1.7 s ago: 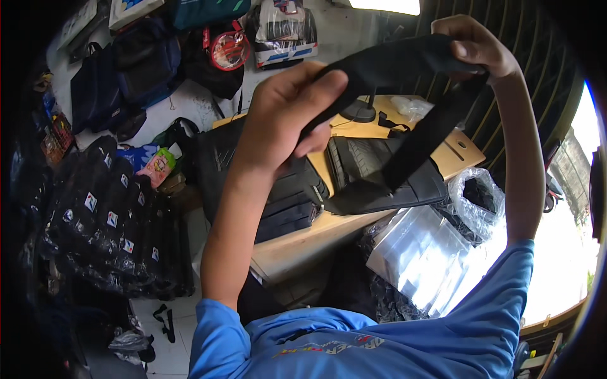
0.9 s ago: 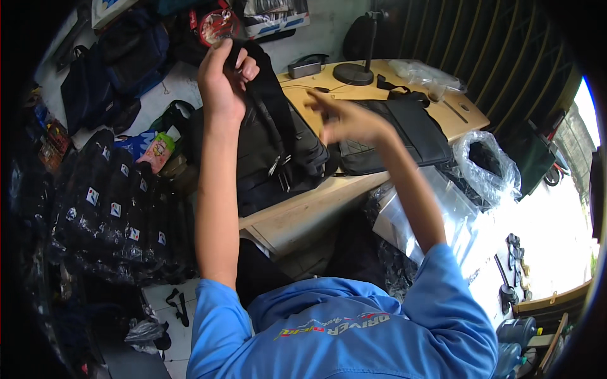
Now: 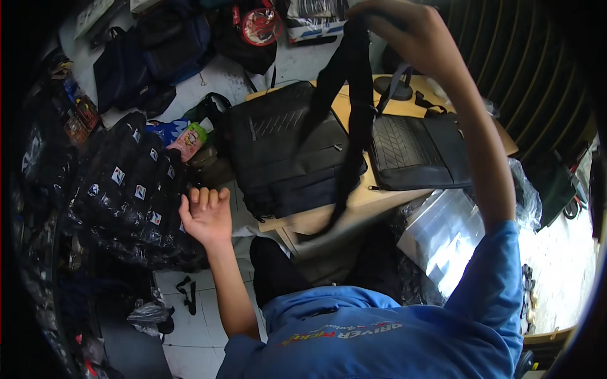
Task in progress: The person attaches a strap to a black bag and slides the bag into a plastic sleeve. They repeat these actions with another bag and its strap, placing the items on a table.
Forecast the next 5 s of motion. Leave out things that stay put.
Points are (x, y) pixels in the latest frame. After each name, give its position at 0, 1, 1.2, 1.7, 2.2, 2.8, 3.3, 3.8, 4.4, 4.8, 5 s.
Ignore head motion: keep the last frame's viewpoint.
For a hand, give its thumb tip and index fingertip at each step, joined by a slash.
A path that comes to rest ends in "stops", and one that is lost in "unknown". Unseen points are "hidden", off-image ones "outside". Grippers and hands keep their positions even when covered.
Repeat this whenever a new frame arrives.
black shoulder strap with metal clips: (355, 62) (362, 145) (394, 102) (361, 79) (394, 103) (353, 89) (361, 72) (384, 55) (440, 44) (426, 52) (422, 87)
left hand: (180, 190)/(192, 198) (346, 39)/(333, 14) (353, 56)/(329, 23) (323, 78)/(309, 63) (332, 57)/(332, 37) (331, 153)/(344, 128) (319, 178)/(331, 166) (338, 181)/(337, 159) (452, 74)/outside (404, 100)/(406, 54) (371, 116)/(385, 70)
right hand: (366, 25)/(352, 6) (360, 41)/outside (363, 57)/(339, 1) (384, 91)/(373, 72) (393, 60)/(354, 24) outside unknown

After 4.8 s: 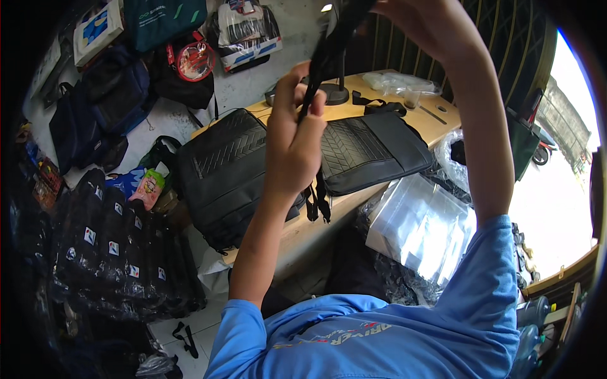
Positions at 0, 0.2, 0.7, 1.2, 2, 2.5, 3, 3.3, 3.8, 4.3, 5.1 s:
black shoulder strap with metal clips: (327, 57) (336, 91) (308, 148) (294, 122) (335, 153) (390, 188) (407, 207) (399, 218) (400, 207) (375, 181) hidden
black laptop bag with chevron panel: (370, 150) (370, 150) (370, 150) (370, 150) (370, 150) (370, 150) (370, 150) (370, 150) (387, 142) (395, 135) (378, 142)
left hand: (319, 110)/(313, 64) (289, 134)/(296, 86) (294, 123)/(313, 113) (287, 148)/(285, 91) (344, 177)/(332, 137) (362, 204)/(369, 185) (395, 207)/(397, 201) (388, 206)/(388, 196) (367, 175)/(369, 172) (372, 152)/(372, 150) (378, 154)/(377, 152)
right hand: outside (459, 45)/(439, 31) (325, 182)/(333, 126) (304, 119)/(292, 81) (347, 146)/(328, 130) (415, 187)/(413, 168) (419, 217)/(390, 211) (405, 212)/(393, 207) (404, 194)/(394, 195) (378, 161)/(371, 161) (359, 147)/(357, 139)

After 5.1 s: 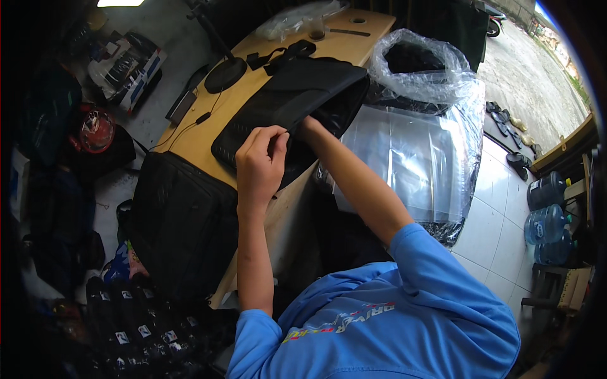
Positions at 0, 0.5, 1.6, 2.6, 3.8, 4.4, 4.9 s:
black laptop bag with chevron panel: (287, 106) (295, 113) (308, 122) (295, 118) stops
clear plastic sleeve: (398, 163) (398, 163) (398, 163) (398, 167) (407, 146) (462, 61) (439, 72)
left hand: (284, 130)/(282, 128) (330, 121)/(320, 122) (346, 75)/(355, 72) (346, 178)/(332, 170) (336, 163)/(336, 163) (423, 131)/(427, 135) (436, 138)/(457, 138)
right hand: (275, 119)/(269, 111) (387, 85)/(381, 72) (291, 220)/(292, 214) (394, 180)/(395, 175) (507, 50)/(498, 51) (517, 72)/(509, 72) (510, 73)/(507, 66)

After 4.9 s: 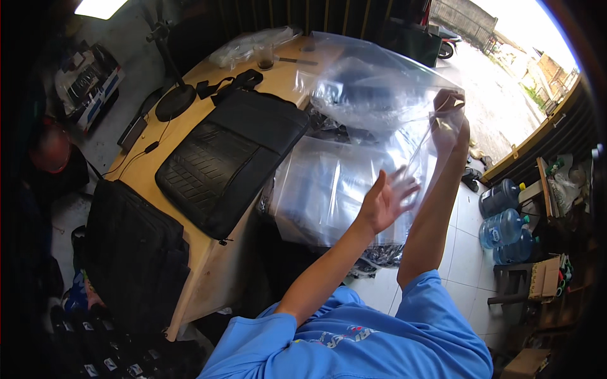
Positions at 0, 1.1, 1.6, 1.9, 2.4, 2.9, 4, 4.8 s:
black laptop bag with chevron panel: (232, 156) (232, 156) (232, 156) (232, 156) (232, 156) (232, 156) (241, 156) (385, 170)
clear plastic sleeve: (379, 99) (113, 167) (135, 107) (135, 157) (163, 154) (172, 153) (187, 165) (200, 170)
left hand: (373, 166)/(397, 163) (49, 125)/(51, 127) (116, 105)/(114, 103) (168, 148)/(167, 152) (169, 133)/(173, 137) (170, 121)/(167, 119) (170, 132)/(170, 127) (203, 136)/(201, 132)
right hand: (453, 95)/(450, 88) (224, 171)/(226, 147) (137, 115)/(124, 127) (175, 129)/(166, 136) (197, 137)/(193, 134) (190, 142)/(184, 127) (272, 109)/(280, 108) (479, 146)/(469, 132)

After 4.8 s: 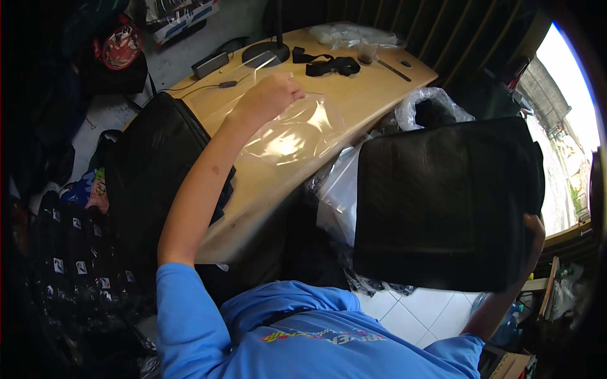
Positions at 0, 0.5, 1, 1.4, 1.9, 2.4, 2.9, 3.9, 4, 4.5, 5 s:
black laptop bag with chevron panel: (446, 204) (381, 175) (374, 162) (363, 163) (366, 178) (375, 174) (371, 174) (373, 179) stops
clear plastic sleeve: (285, 123) (252, 111) (264, 116) (267, 117) (270, 116) (279, 120) (271, 121) (277, 117) (280, 117) (282, 118) (270, 117)
left hand: (302, 95)/(300, 90) (293, 120)/(307, 107) (270, 165)/(266, 155) (270, 171)/(268, 164) (279, 167)/(282, 157) (285, 167)/(287, 153) (278, 177)/(283, 163) (277, 169)/(283, 150) (282, 179)/(286, 159) (335, 135)/(339, 123) (359, 103)/(350, 105)
right hand: (528, 219)/(524, 204) (469, 172)/(460, 169) (454, 174)/(444, 169) (434, 184)/(425, 176) (428, 220)/(420, 205) (436, 217)/(426, 212) (431, 214)/(422, 211) (427, 225)/(419, 220) (426, 227)/(419, 220) (414, 229)/(412, 215) (415, 219)/(413, 199)

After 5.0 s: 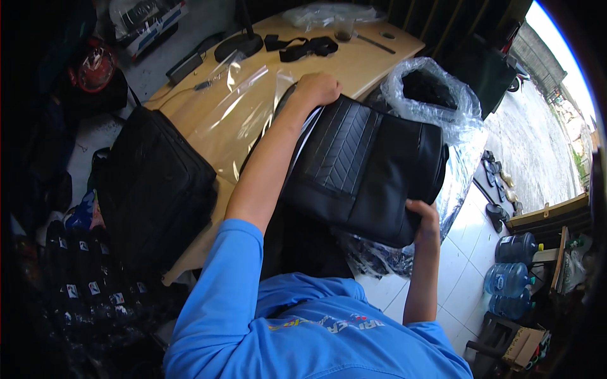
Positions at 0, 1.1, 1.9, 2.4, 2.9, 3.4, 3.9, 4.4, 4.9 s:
black laptop bag with chevron panel: (358, 166) (372, 162) (377, 146) (343, 158) (355, 134) (354, 129) (344, 157) (344, 157) (359, 152)
clear plastic sleeve: (247, 112) (248, 125) (253, 109) (267, 106) (253, 97) (243, 102) (268, 107) (274, 117) (268, 108)
left hand: (337, 82)/(329, 85) (348, 69)/(336, 76) (295, 47)/(290, 39) (266, 128)/(273, 130) (277, 102)/(257, 92) (297, 114)/(275, 101) (271, 133)/(272, 127) (267, 174)/(241, 153) (365, 69)/(348, 76)
right hand: (409, 200)/(407, 178) (430, 173)/(427, 156) (437, 170)/(424, 162) (407, 187)/(394, 178) (415, 178)/(403, 174) (419, 177)/(405, 167) (404, 185)/(398, 172) (404, 184)/(401, 168) (411, 169)/(410, 146)

